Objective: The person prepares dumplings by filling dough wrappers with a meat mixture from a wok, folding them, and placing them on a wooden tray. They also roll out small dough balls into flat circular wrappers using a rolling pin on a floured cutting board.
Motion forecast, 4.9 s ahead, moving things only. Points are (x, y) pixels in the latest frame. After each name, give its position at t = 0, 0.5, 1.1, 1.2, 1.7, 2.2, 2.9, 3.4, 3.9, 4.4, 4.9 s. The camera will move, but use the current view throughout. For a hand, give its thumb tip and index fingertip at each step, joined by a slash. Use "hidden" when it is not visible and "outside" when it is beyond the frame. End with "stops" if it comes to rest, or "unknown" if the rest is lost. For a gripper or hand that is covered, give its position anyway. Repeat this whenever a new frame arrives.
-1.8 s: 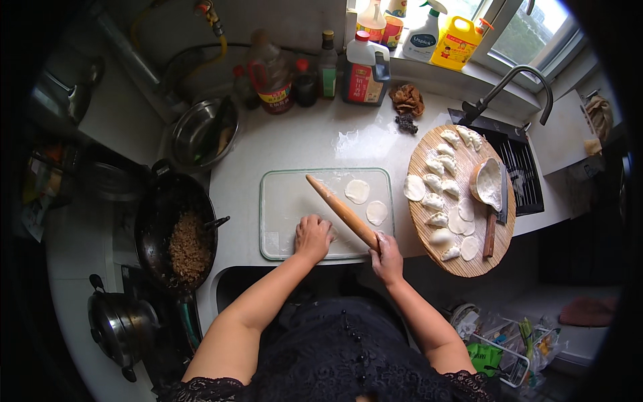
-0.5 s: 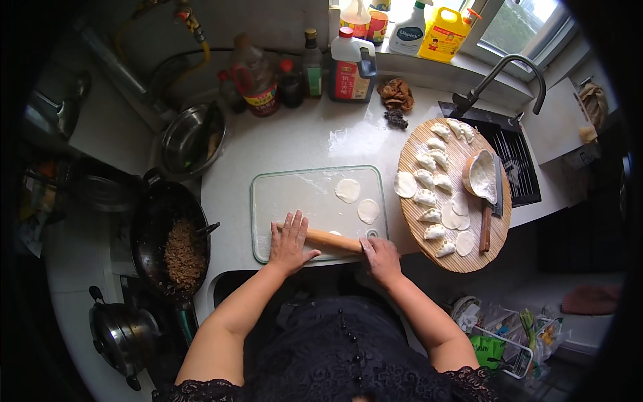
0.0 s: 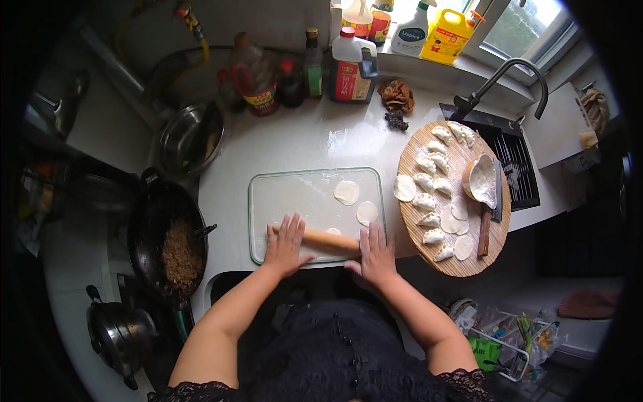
wooden rolling pin: (331, 240) (332, 229) (344, 199) (350, 197) (338, 227) (340, 224) (335, 247) (332, 222) (361, 171) (362, 171) (290, 207)
round dough wrapper: (333, 235) (333, 235) (333, 235) (334, 234) (331, 235) (331, 235) (331, 235) (331, 235) (333, 235) (333, 236) (271, 227)
left hand: (316, 255)/(302, 219) (318, 241)/(298, 208) (330, 247)/(322, 222) (333, 252)/(331, 229) unknown
right hand: (347, 261)/(366, 228) (350, 245)/(368, 214) (371, 240)/(375, 223) (374, 239)/(378, 221) (361, 239)/(371, 215) (354, 237)/(375, 208) (354, 275)/(371, 241) (365, 234)/(363, 220) (385, 191)/(381, 189) (375, 195)/(381, 186) (308, 222)/(310, 206)

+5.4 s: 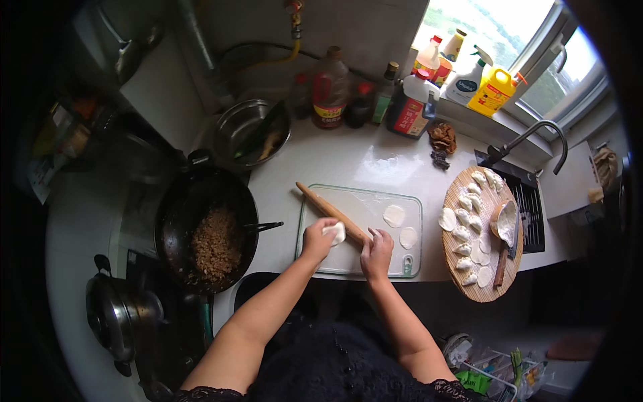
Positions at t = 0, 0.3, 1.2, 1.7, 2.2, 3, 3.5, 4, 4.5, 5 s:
round dough wrapper: (335, 233) (361, 204) (364, 212) (370, 211) (364, 212) (310, 226) (210, 248) (200, 254) (205, 256) (207, 261)
pair of black chopsticks: (260, 227) (260, 227) (260, 227) (260, 227) (260, 227) (260, 227) (260, 227) (260, 227) (260, 227) (249, 218)
left hand: (338, 231)/(338, 220) (358, 205)/(360, 191) (344, 253)/(346, 242) (337, 253)/(340, 244) (338, 253)/(340, 245) (283, 217)/(315, 214) (216, 251)/(214, 235) (187, 259)/(196, 246) (191, 253)/(200, 246) (193, 257)/(202, 250)
right hand: (366, 242)/(371, 230) (382, 249)/(387, 237) (365, 208)/(364, 204) (377, 223)/(375, 221) (370, 208)/(373, 201) (323, 247)/(320, 245) (289, 244)/(290, 237) (205, 248)/(202, 243) (252, 259)/(254, 255) (241, 216)/(246, 216)

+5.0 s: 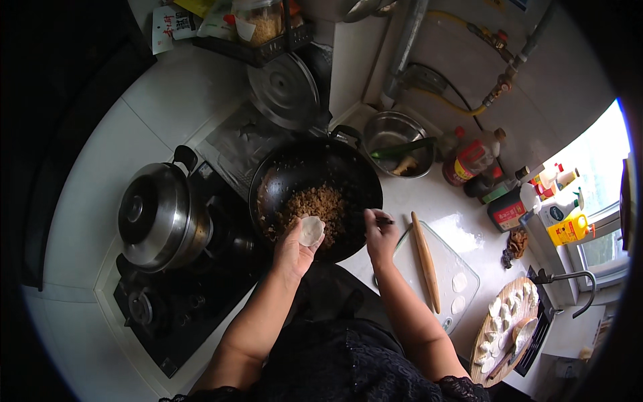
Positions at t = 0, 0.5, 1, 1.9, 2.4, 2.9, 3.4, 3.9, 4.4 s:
round dough wrapper: (310, 231) (310, 236) (296, 237) (312, 226) (318, 234) (315, 234) (321, 238) stops
pair of black chopsticks: (378, 220) (378, 195) (365, 211) (364, 269) (379, 231) (392, 226) (382, 230) (377, 228) (373, 228)
left hand: (297, 218)/(308, 217) (298, 226)/(306, 223) (284, 226)/(293, 223) (286, 211)/(313, 209) (291, 212)/(321, 217) (286, 212)/(318, 217) (293, 214)/(325, 221) stops
right hand: (368, 213)/(368, 215) (371, 187)/(374, 194) (363, 200)/(363, 205) (355, 277)/(363, 267) (401, 215)/(393, 222) (411, 208)/(403, 216) (401, 210)/(393, 220) (397, 209)/(388, 219) (392, 207)/(384, 217)

